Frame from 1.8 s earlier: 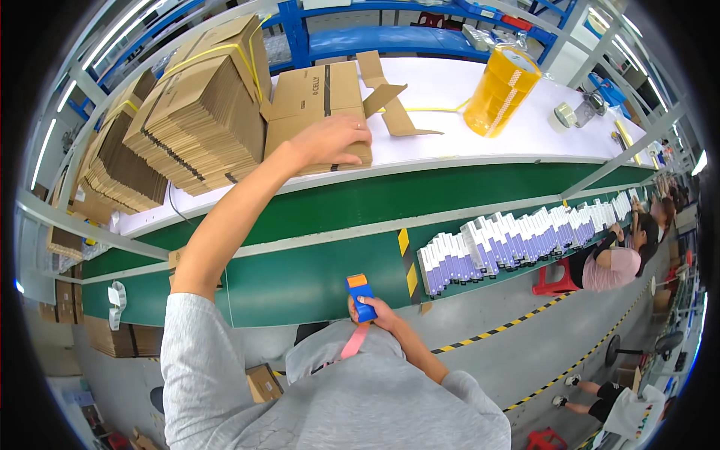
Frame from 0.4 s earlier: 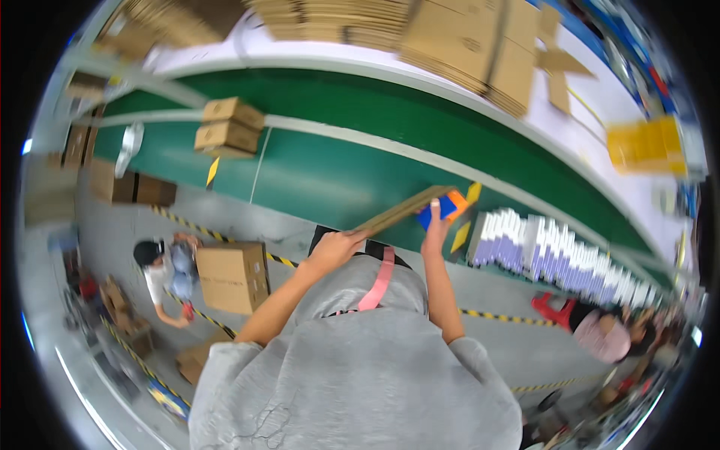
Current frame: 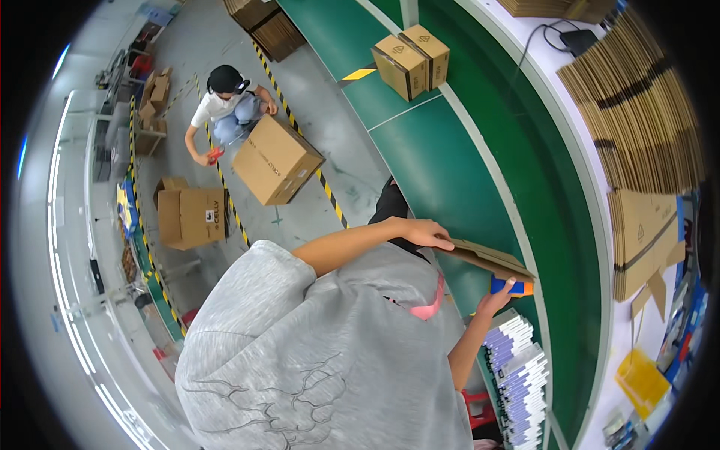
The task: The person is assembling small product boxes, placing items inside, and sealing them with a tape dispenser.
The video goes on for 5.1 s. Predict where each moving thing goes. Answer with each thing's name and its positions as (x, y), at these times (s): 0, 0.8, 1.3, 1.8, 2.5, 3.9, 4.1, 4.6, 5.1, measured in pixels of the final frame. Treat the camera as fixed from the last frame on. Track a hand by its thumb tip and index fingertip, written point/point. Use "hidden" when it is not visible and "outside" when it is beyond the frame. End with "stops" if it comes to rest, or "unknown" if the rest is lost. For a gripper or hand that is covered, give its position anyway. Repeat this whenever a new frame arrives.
blue and orange tape dispenser: (512, 286) (473, 298) (469, 295) (513, 260) (477, 276) (473, 265) (475, 266) (468, 267) (465, 329)
small brown cardboard box: (484, 258) (467, 252) (472, 258) (466, 260) (462, 256) (458, 255) (459, 255) (462, 257) (464, 261)
left hand: (450, 250)/(448, 244) (459, 265)/(467, 222) (468, 248)/(469, 222) (462, 250)/(472, 227) (469, 239)/(464, 223) (464, 222)/(457, 197) (476, 228)/(464, 229) (486, 236)/(489, 226) (486, 234)/(489, 227)
right hand: (513, 279)/(513, 276) (474, 287)/(472, 283) (463, 298)/(459, 297) (497, 260)/(502, 269) (475, 279)/(468, 285) (472, 262)/(466, 282) (473, 262)/(465, 282) (469, 266)/(461, 282) (462, 330)/(450, 347)

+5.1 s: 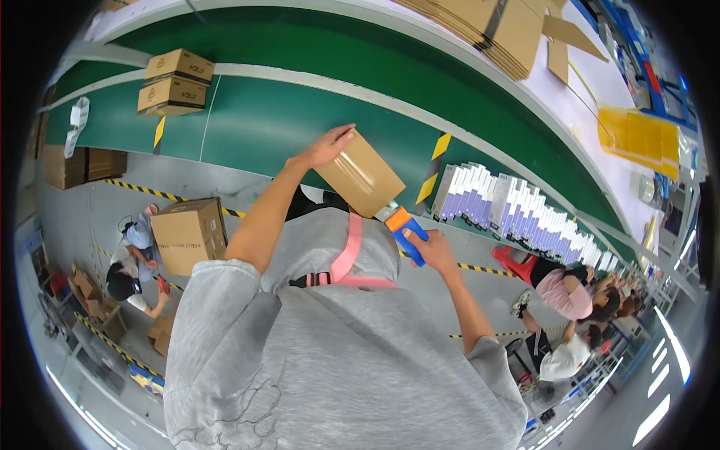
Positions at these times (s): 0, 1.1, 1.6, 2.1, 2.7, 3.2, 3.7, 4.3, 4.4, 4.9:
blue and orange tape dispenser: (405, 231) (395, 174) (385, 163) stops
small brown cardboard box: (359, 173) (335, 161) (294, 163) (311, 168) (296, 186) (296, 187) (318, 161) (330, 162) (326, 165) (334, 179)
bunch of white and purple product packs: (458, 192) (458, 192) (460, 184) (468, 183) (283, 163) (283, 173) (312, 164) (322, 162) (320, 163) (335, 178)
left hand: (352, 135)/(354, 126) (297, 141)/(294, 136) (329, 181)/(322, 172) (313, 162)/(311, 157) (277, 164)/(276, 155) (282, 167)/(279, 159) (285, 162)/(287, 155) (293, 173)/(285, 156) (294, 172)/(285, 152) (314, 204)/(313, 178)
right hand: (407, 232)/(415, 252) (376, 184)/(385, 173) (439, 190)/(475, 194) (447, 184)/(486, 183) (306, 195)/(299, 149) (305, 200)/(296, 157) (325, 196)/(324, 155) (343, 189)/(327, 168) (342, 187)/(335, 169) (334, 180)/(339, 185)

